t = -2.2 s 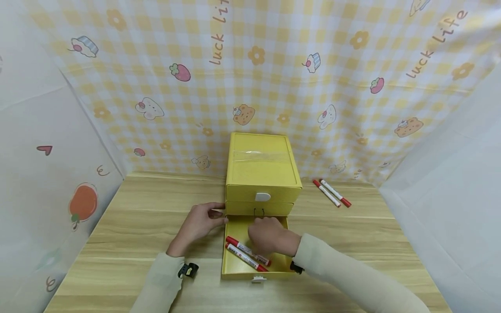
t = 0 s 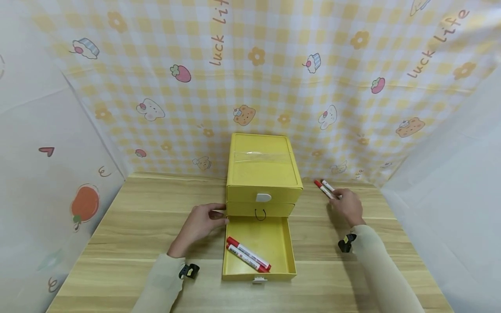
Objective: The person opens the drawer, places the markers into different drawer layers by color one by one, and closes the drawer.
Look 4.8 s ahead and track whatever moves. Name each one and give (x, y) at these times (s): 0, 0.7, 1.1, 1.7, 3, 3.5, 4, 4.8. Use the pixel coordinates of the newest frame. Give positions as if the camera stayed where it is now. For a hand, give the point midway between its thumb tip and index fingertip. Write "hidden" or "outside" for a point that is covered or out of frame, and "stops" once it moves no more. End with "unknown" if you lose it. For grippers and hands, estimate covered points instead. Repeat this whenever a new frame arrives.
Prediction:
white marker with red cap: (326, 192) (328, 193) (326, 196) (324, 199) (315, 207) (313, 216) (311, 223) (296, 229)
right hand: (331, 198) (331, 200) (330, 204) (327, 207) (321, 215) (320, 222) (320, 230) (304, 236)

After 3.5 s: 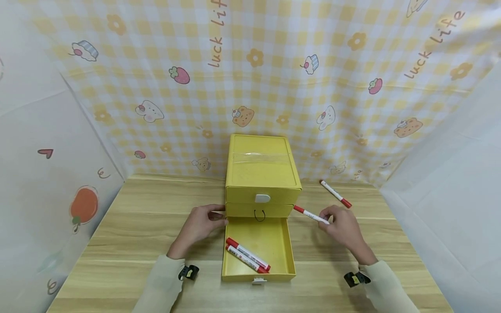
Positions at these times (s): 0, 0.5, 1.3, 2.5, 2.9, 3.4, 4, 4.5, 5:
white marker with red cap: (312, 216) (309, 223) (294, 229) (263, 230) (258, 233) (255, 239) (251, 240) (250, 243) (250, 245)
right hand: (319, 222) (319, 231) (303, 236) (268, 236) (261, 239) (256, 244) (256, 246) (254, 248) (253, 248)

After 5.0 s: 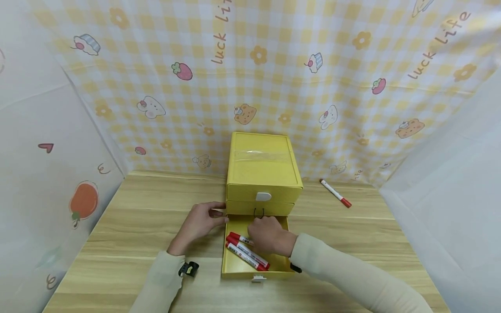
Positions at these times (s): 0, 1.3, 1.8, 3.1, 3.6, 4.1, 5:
white marker with red cap: (336, 193) (336, 193) (336, 193) (336, 193) (336, 194) (334, 196) (326, 198)
right hand: (253, 246) (268, 240) (289, 227) (341, 198) (339, 201) (338, 203) (332, 206)

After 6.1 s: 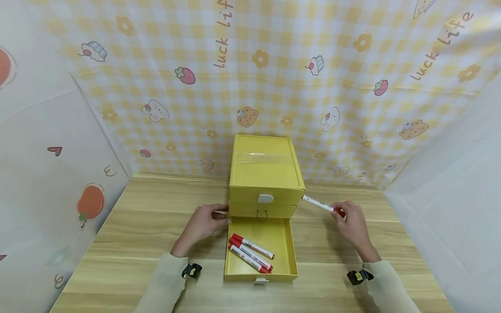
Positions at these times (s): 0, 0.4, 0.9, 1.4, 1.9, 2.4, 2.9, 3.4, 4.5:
white marker with red cap: (323, 206) (323, 211) (322, 221) (311, 226) (290, 226) (275, 226) (266, 225) (261, 229) (256, 234)
right hand: (330, 212) (331, 217) (331, 226) (320, 231) (300, 230) (285, 230) (274, 230) (266, 234) (269, 239)

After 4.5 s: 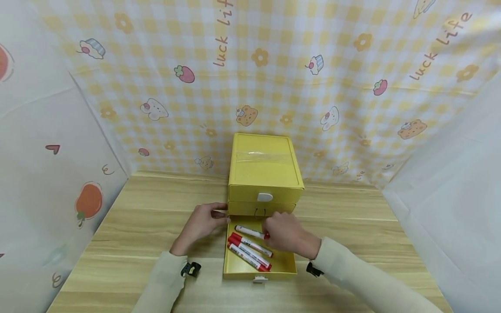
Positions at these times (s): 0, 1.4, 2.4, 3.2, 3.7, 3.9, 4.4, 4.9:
right hand: (268, 239) (265, 244) (273, 240) (277, 258) (270, 285) (267, 286) (266, 287) (263, 281)

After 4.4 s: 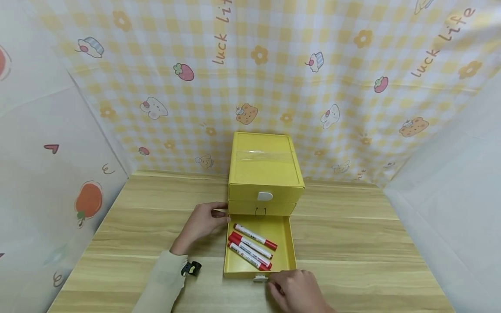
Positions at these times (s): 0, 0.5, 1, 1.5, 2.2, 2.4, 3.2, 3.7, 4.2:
yellow drawer with white handle: (260, 250) (259, 247) (259, 243) (259, 238) (259, 231) (259, 229) (259, 224) stops
white marker with red cap: (250, 251) (249, 249) (249, 245) (249, 238) (250, 227) (250, 223) hidden hidden hidden
white marker with red cap: (252, 244) (251, 242) (251, 238) (251, 232) (253, 222) (254, 219) hidden hidden hidden
white marker with red cap: (255, 237) (255, 235) (255, 230) (254, 226) (259, 220) (264, 218) hidden hidden hidden
white marker with red cap: (247, 257) (247, 255) (247, 250) (246, 242) (248, 231) (248, 227) hidden hidden hidden
right hand: (266, 287) (264, 280) (264, 273) (264, 264) (265, 248) (265, 244) (263, 231) (263, 228) (262, 226)

